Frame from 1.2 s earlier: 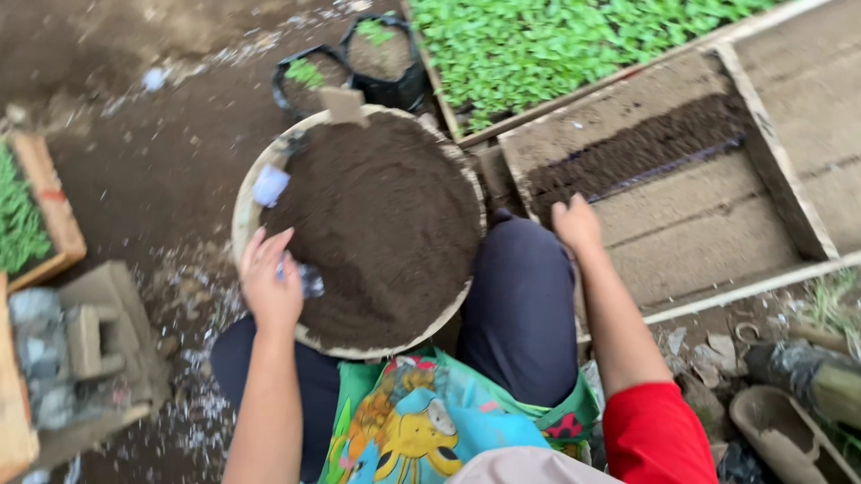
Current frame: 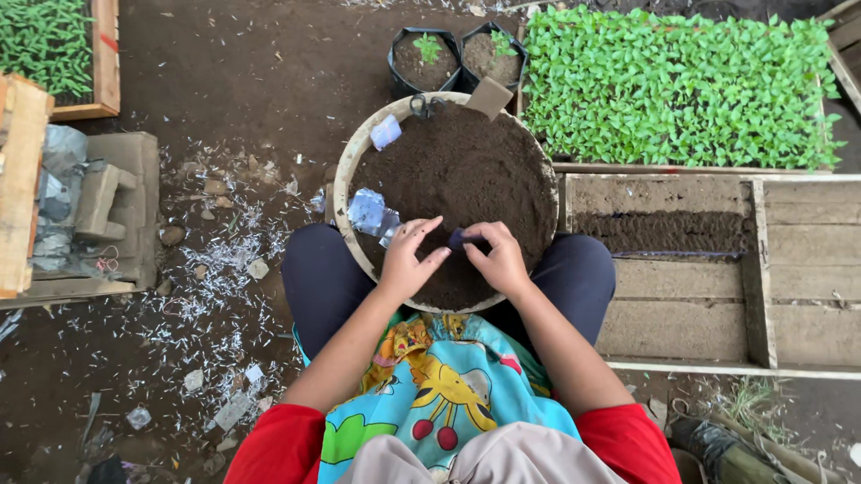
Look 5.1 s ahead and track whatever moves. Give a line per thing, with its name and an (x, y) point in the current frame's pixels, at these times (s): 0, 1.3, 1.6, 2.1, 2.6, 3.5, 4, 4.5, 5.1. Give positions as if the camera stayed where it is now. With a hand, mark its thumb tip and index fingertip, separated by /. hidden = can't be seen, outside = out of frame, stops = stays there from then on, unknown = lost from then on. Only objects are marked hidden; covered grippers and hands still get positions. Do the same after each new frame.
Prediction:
small purple plastic seedling bag: (463, 241) (440, 265) (444, 261) (425, 207) (443, 208) (437, 203) (439, 206) (442, 204) (607, 230)
left hand: (444, 250)/(441, 219) (440, 256)/(443, 255) (453, 266)/(441, 240) (413, 205)/(409, 209) (437, 196)/(436, 192) (440, 199)/(446, 191) (439, 204)/(444, 198) (437, 206)/(444, 203) (402, 237)/(393, 216)
right hand: (466, 246)/(464, 235) (442, 280)/(439, 267) (444, 277)/(443, 259) (515, 240)/(539, 224) (511, 162)/(488, 154) (486, 160)/(495, 147) (500, 157)/(485, 161) (448, 231)/(456, 184) (593, 234)/(610, 212)

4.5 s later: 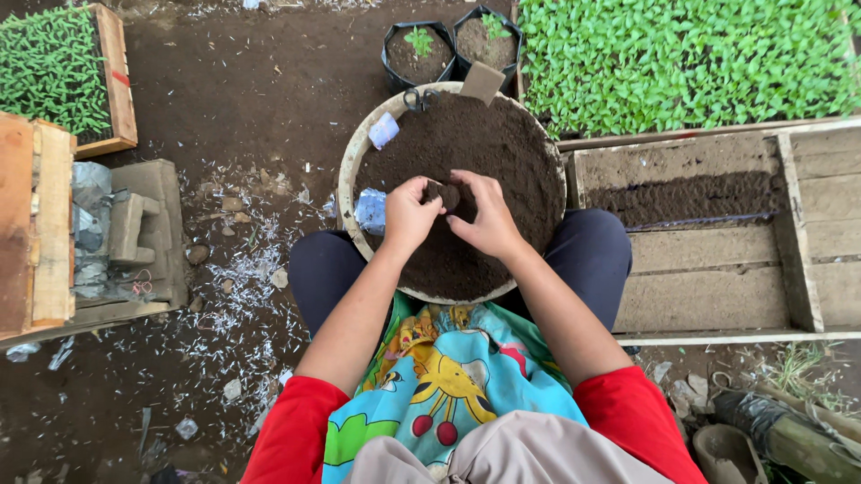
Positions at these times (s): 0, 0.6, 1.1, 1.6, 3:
small purple plastic seedling bag: (443, 196) (613, 203) (632, 233) (644, 209) hidden
small purple plastic seedling bag: hidden (401, 224) (397, 230) (401, 227) (450, 269)
left hand: (438, 199)/(445, 195) (408, 234)/(396, 214) (401, 238)/(388, 226) (400, 236)/(392, 225) (446, 264)/(448, 263)
right hand: (451, 222)/(453, 174) (599, 210)/(615, 185) (625, 234)/(637, 230) (641, 210)/(656, 197) (452, 279)/(456, 252)

